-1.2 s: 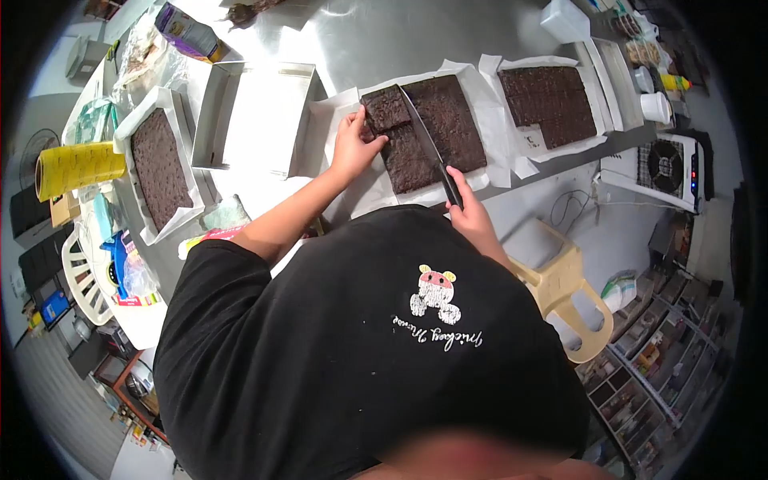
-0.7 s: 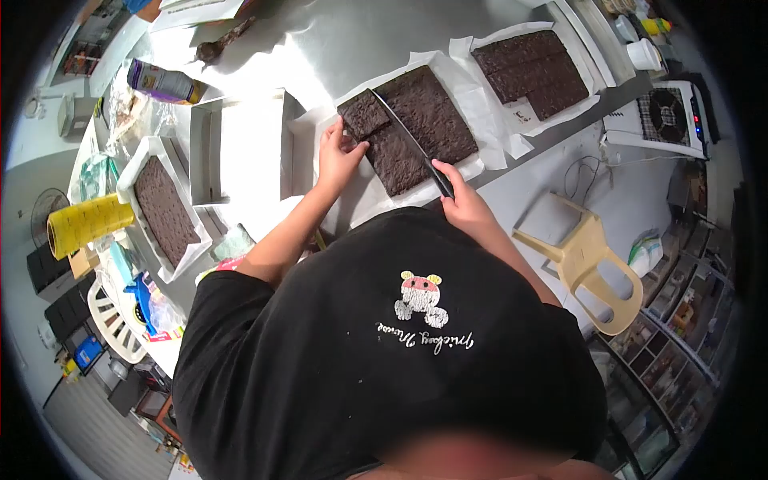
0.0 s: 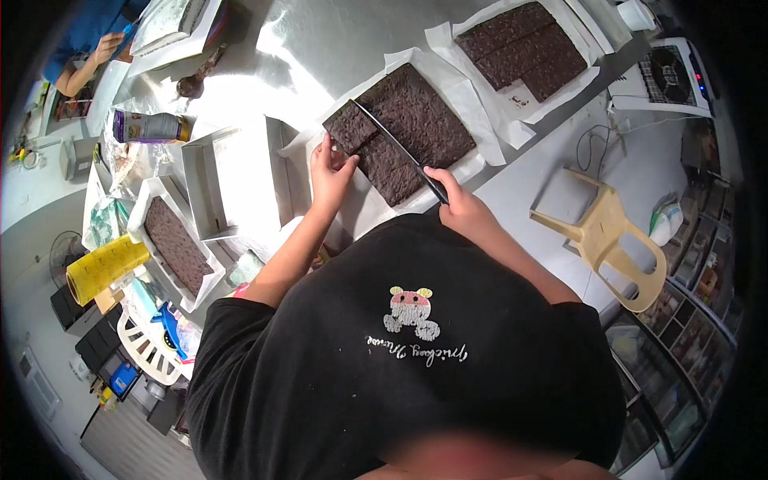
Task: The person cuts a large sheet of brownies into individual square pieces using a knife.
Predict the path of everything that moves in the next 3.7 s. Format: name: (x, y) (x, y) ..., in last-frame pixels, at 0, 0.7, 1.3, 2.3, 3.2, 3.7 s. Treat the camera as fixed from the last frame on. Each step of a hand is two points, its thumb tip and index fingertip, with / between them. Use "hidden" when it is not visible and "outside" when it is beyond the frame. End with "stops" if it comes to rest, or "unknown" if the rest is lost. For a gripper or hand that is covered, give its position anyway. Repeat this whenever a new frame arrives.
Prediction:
left hand: (355, 159)/(328, 133) (352, 158)/(327, 133) (352, 159)/(327, 133) (350, 160)/(327, 132) (340, 155)/(318, 134) (361, 143)/(333, 111)

